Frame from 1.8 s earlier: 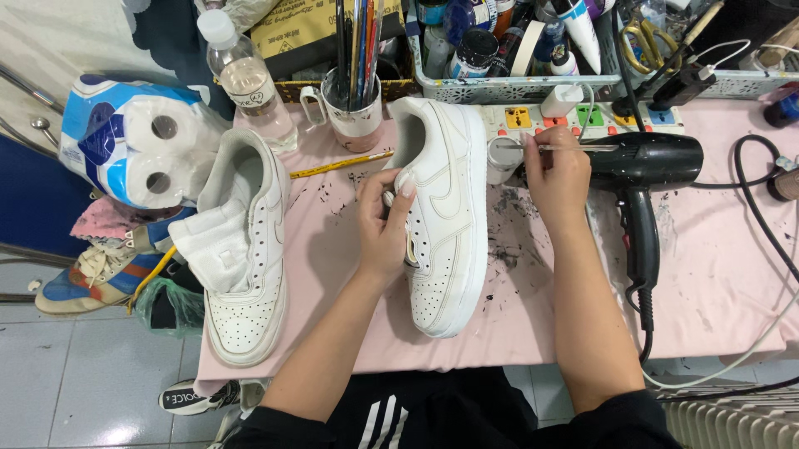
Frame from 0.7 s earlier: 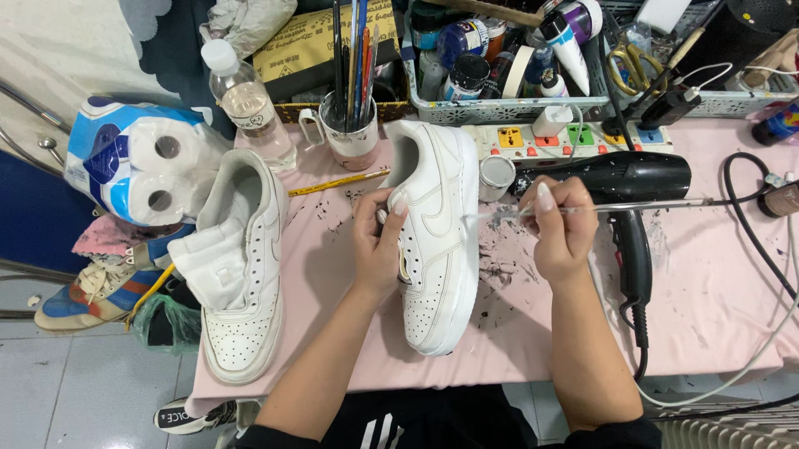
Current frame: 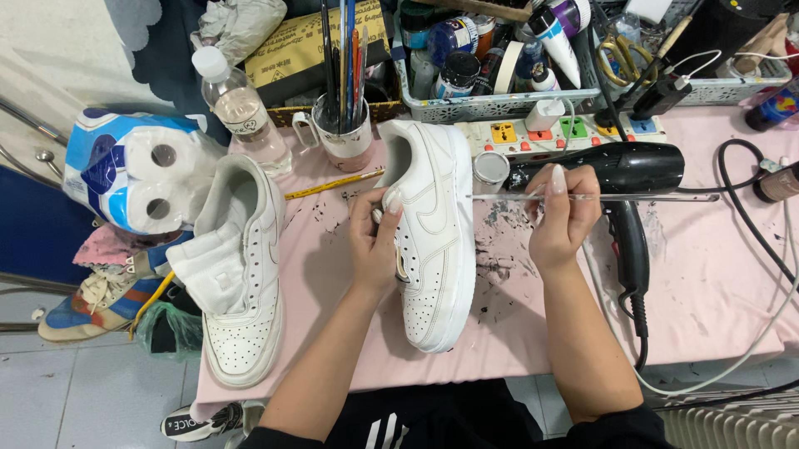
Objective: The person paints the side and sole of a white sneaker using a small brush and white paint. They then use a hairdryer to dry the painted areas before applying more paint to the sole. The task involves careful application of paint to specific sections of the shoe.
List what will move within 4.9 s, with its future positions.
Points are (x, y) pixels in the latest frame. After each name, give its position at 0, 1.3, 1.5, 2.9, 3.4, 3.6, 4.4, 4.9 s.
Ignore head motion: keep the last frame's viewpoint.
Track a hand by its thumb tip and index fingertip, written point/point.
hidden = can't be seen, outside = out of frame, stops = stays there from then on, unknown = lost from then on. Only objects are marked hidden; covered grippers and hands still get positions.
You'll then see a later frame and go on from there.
thin paintbrush: (589, 197) (523, 266) (489, 250) stops
black hair dryer: (621, 170) (621, 170) (621, 170) (641, 203) (591, 288) (594, 291) (653, 251) (647, 243)
left hand: (396, 205)/(395, 196) (380, 200)/(382, 195) (379, 201)/(381, 193) (378, 195)/(381, 188) stops
right hand: (559, 172)/(556, 189) (514, 248)/(498, 229) (594, 216)/(612, 201) (656, 271)/(682, 249) (658, 305)/(676, 305) (657, 298)/(679, 301) (655, 284)/(699, 240) (644, 255)/(683, 221)

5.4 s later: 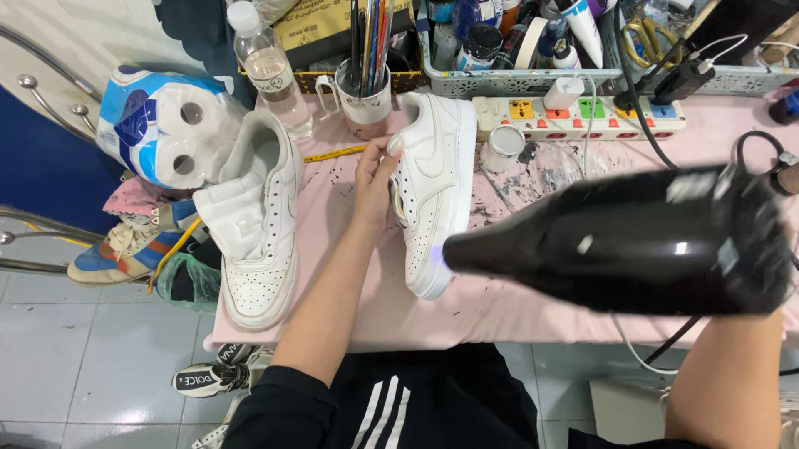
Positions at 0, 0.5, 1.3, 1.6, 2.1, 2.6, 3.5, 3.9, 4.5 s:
black hair dryer: (637, 243) (667, 203) (675, 194) (680, 171) (684, 142) (689, 101) (665, 82) (665, 83) (686, 81)
right hand: (688, 230)/(692, 198) (693, 226)/(718, 193) (689, 222)/(711, 192) (676, 194)/(707, 174) (670, 177)/(711, 154) (682, 149)/(707, 130) (655, 144)/(701, 132) (675, 155)/(712, 136) (694, 167)/(738, 142)

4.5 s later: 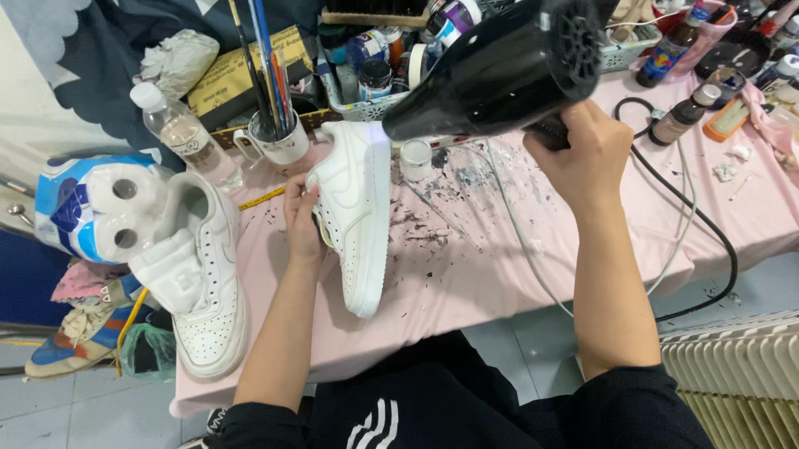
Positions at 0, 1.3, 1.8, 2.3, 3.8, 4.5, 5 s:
black hair dryer: (506, 72) (528, 107) (525, 230) (538, 235) (539, 89) (542, 190) (553, 213)
right hand: (535, 136)/(552, 109) (534, 152)/(556, 139) (552, 220)/(561, 185) (572, 204)/(585, 167) (529, 133)/(556, 122) (553, 193)/(577, 159) (571, 209)/(582, 176)

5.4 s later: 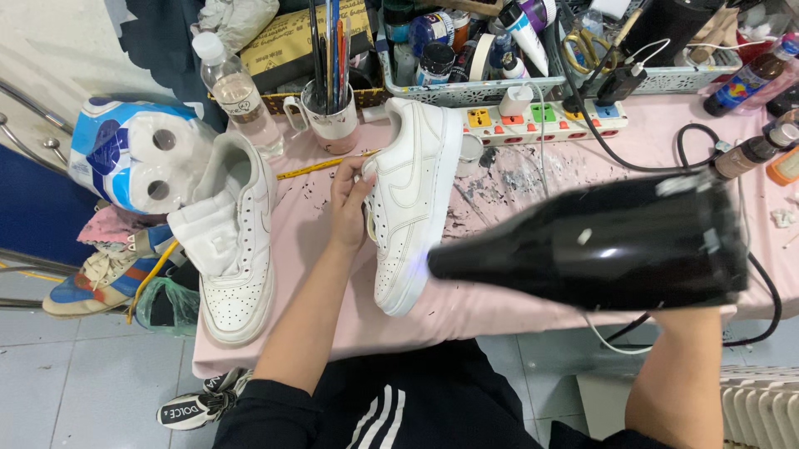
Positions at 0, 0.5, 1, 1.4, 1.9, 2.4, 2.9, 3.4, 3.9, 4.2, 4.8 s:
black hair dryer: (612, 244) (604, 253) (648, 157) (654, 103) (635, 95) (613, 208) (622, 225) (657, 157) (649, 100) (640, 53) (604, 208)
right hand: (627, 237)/(660, 202) (630, 230)/(668, 194) (629, 181)/(672, 166) (626, 161)/(658, 145) (627, 154)/(649, 147) (619, 221)/(655, 185) (622, 239)/(651, 209) (639, 187)/(665, 168) (637, 168)/(660, 160) (648, 134)/(663, 112) (606, 234)/(629, 207)

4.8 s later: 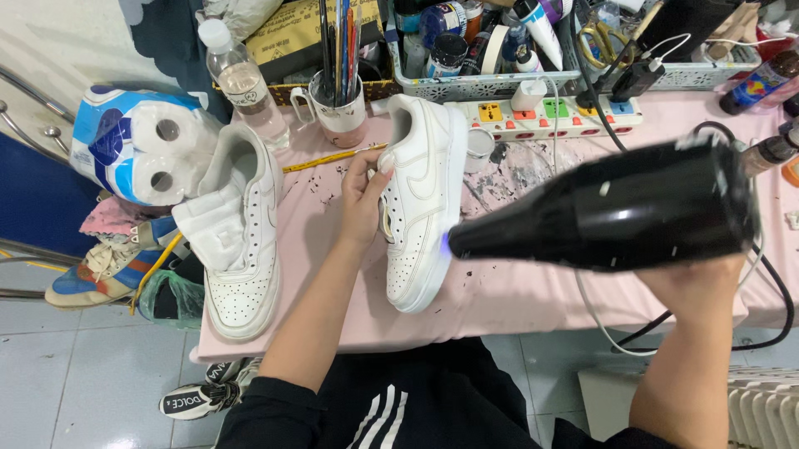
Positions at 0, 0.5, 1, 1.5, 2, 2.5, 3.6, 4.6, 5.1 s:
white sneaker with bright painted sole: (423, 202) (422, 203) (425, 205) (416, 223) (420, 229) (429, 225) (465, 174) (364, 138) (339, 145)
black hair dryer: (624, 210) (625, 213) (666, 91) (614, 159) stops
left hand: (389, 170)/(390, 161) (385, 167)/(388, 159) (388, 174)/(391, 166) (400, 182)/(403, 172) (410, 193)/(416, 180) (419, 189)/(422, 181) (495, 226)/(480, 198) (414, 176)/(394, 154) (399, 176)/(383, 157)
right hand: (626, 236)/(651, 210) (621, 246)/(657, 214) (640, 169)/(665, 167) (607, 203)/(637, 191) (542, 200)/(502, 169) (492, 227)/(474, 194) (538, 215)/(517, 184) (432, 202)/(438, 171) (409, 184)/(407, 144)

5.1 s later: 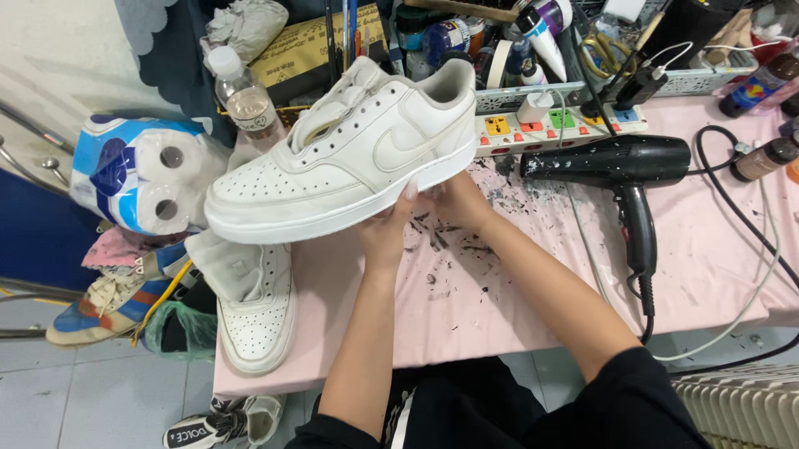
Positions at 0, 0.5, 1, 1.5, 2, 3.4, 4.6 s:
white sneaker with bright painted sole: (350, 160) (354, 163) (361, 154) (396, 143) (385, 146) (373, 155) (374, 157)
thin paintbrush: (439, 234) (439, 234) (495, 226) (534, 234) (590, 181) (608, 139) (536, 154)
right hand: (418, 196)/(415, 156) (544, 166)/(551, 142) (492, 249)/(495, 234) (512, 246)/(510, 226) (564, 191)/(565, 184) (627, 148)/(614, 155) (531, 217)/(523, 205)

